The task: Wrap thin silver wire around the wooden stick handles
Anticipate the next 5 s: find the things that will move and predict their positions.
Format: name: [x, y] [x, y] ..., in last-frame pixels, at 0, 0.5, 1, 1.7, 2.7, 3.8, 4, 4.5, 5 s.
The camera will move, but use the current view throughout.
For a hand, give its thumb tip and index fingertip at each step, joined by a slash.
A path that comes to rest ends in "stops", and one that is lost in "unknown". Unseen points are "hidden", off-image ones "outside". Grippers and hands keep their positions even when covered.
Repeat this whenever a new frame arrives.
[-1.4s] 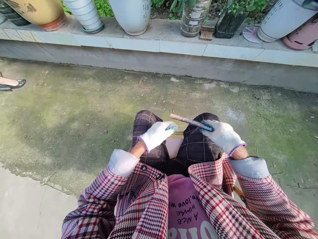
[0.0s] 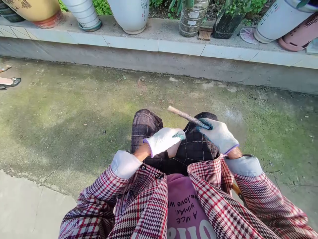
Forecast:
wooden stick wrapped in silver wire: [190, 118] [183, 136] [187, 135] [186, 116] [189, 115] [178, 148] [188, 112] [188, 133] [182, 121]
left hand: [183, 138]/[184, 142] [178, 135]/[179, 136] [171, 130]/[171, 134] [178, 131]/[179, 132] [178, 136]/[181, 137] [171, 134]/[173, 133] [177, 133]/[180, 134] [170, 132]/[170, 134] [174, 137]/[175, 140]
right hand: [198, 128]/[197, 124] [196, 148]/[194, 144] [200, 140]/[196, 137] [195, 135]/[193, 133] [198, 129]/[196, 125] [196, 151]/[192, 151] [195, 132]/[192, 130] [203, 139]/[200, 136] unknown

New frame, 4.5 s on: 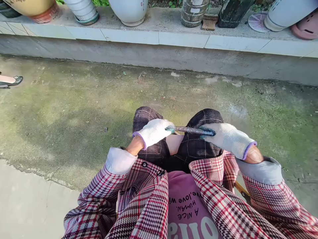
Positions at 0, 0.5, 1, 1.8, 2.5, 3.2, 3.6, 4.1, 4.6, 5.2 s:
wooden stick wrapped in silver wire: [190, 130] [183, 118] [175, 102] [166, 92] [169, 126] [171, 102] [169, 112] [171, 119] [166, 99] [170, 104]
thinner wooden stick with silver wire: hidden hidden [175, 129] [169, 116] [165, 107] [171, 108] [170, 116] [173, 119] [177, 122] [180, 123]
left hand: [171, 129]/[172, 131] [175, 135]/[176, 138] [162, 108]/[163, 102] [162, 109]/[163, 110] [161, 129]/[161, 127] [166, 111]/[165, 108] [164, 116]/[164, 114] [162, 122]/[162, 120] [161, 108]/[159, 106] [167, 112]/[165, 111]

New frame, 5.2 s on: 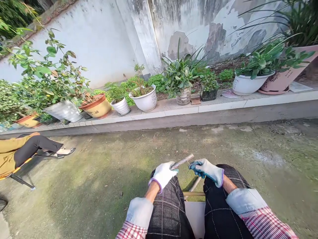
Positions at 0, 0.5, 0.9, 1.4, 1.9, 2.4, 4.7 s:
wooden stick wrapped in silver wire: [181, 163] [184, 176] [184, 168] [181, 160] [182, 178] [191, 190] [198, 198]
thinner wooden stick with silver wire: [195, 184] [197, 186] [194, 189] [193, 188] [193, 185] [193, 182] [185, 176]
left hand: [179, 173]/[178, 171] [183, 176]/[181, 173] [185, 180]/[181, 175] [179, 171]/[178, 170] [178, 182]/[176, 178] [184, 200]/[182, 196] [189, 211]/[185, 203]
right hand: [192, 168]/[190, 169] [193, 172]/[192, 172] [192, 167]/[192, 168] [192, 167]/[191, 168] [192, 174]/[192, 174] [193, 174]/[193, 174] [191, 176]/[193, 177]

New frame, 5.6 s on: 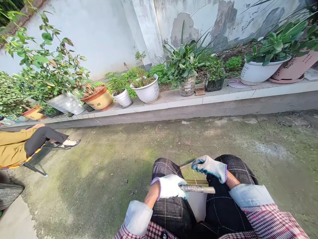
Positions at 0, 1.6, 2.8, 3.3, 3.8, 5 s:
wooden stick wrapped in silver wire: hidden [192, 180] [193, 176] [185, 160] [181, 160] [190, 179]
thinner wooden stick with silver wire: [187, 163] [190, 167] [191, 160] [201, 171] [201, 171] [196, 172]
right hand: [193, 168]/[193, 169] [194, 166]/[196, 168] [195, 168]/[196, 169] [195, 162]/[194, 165] [194, 162]/[194, 164] [195, 167]/[196, 168]

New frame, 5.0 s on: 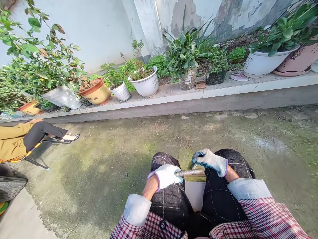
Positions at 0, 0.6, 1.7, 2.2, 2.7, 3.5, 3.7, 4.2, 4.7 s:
wooden stick wrapped in silver wire: [188, 173] [192, 176] [181, 152] [185, 166] [196, 176] [191, 175] [183, 160] [194, 181] [179, 147]
thinner wooden stick with silver wire: [194, 166] [197, 168] [198, 171] [196, 174] [196, 171] [195, 173] [194, 173] [195, 170] [194, 170]
left hand: [184, 180]/[180, 176] [186, 184]/[181, 180] [180, 163]/[178, 162] [182, 176]/[178, 175] [191, 188]/[187, 185] [185, 186]/[181, 184] [180, 170]/[178, 170] [189, 177]/[184, 180] [181, 157]/[179, 158]
right hand: [193, 161]/[195, 162] [194, 159]/[195, 160] [194, 158]/[191, 159] [193, 159]/[192, 160] [193, 162]/[193, 162] [194, 164]/[194, 164] [193, 160]/[192, 162] [194, 164]/[195, 166] [195, 153]/[194, 154]

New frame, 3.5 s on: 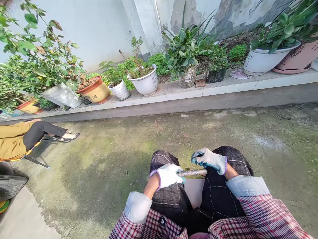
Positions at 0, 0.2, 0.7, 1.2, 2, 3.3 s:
wooden stick wrapped in silver wire: [190, 173] [182, 158] [193, 178] [178, 145] [188, 156] [159, 148]
left hand: [184, 183]/[180, 181] [179, 167]/[177, 168] [188, 174]/[183, 177] [180, 155]/[178, 155] [188, 167]/[184, 167] [160, 142]/[162, 144]
right hand: [193, 161]/[193, 162] [192, 158]/[191, 160] [193, 162]/[194, 163] [194, 151]/[193, 152] [194, 153]/[194, 156] [188, 151]/[183, 150]

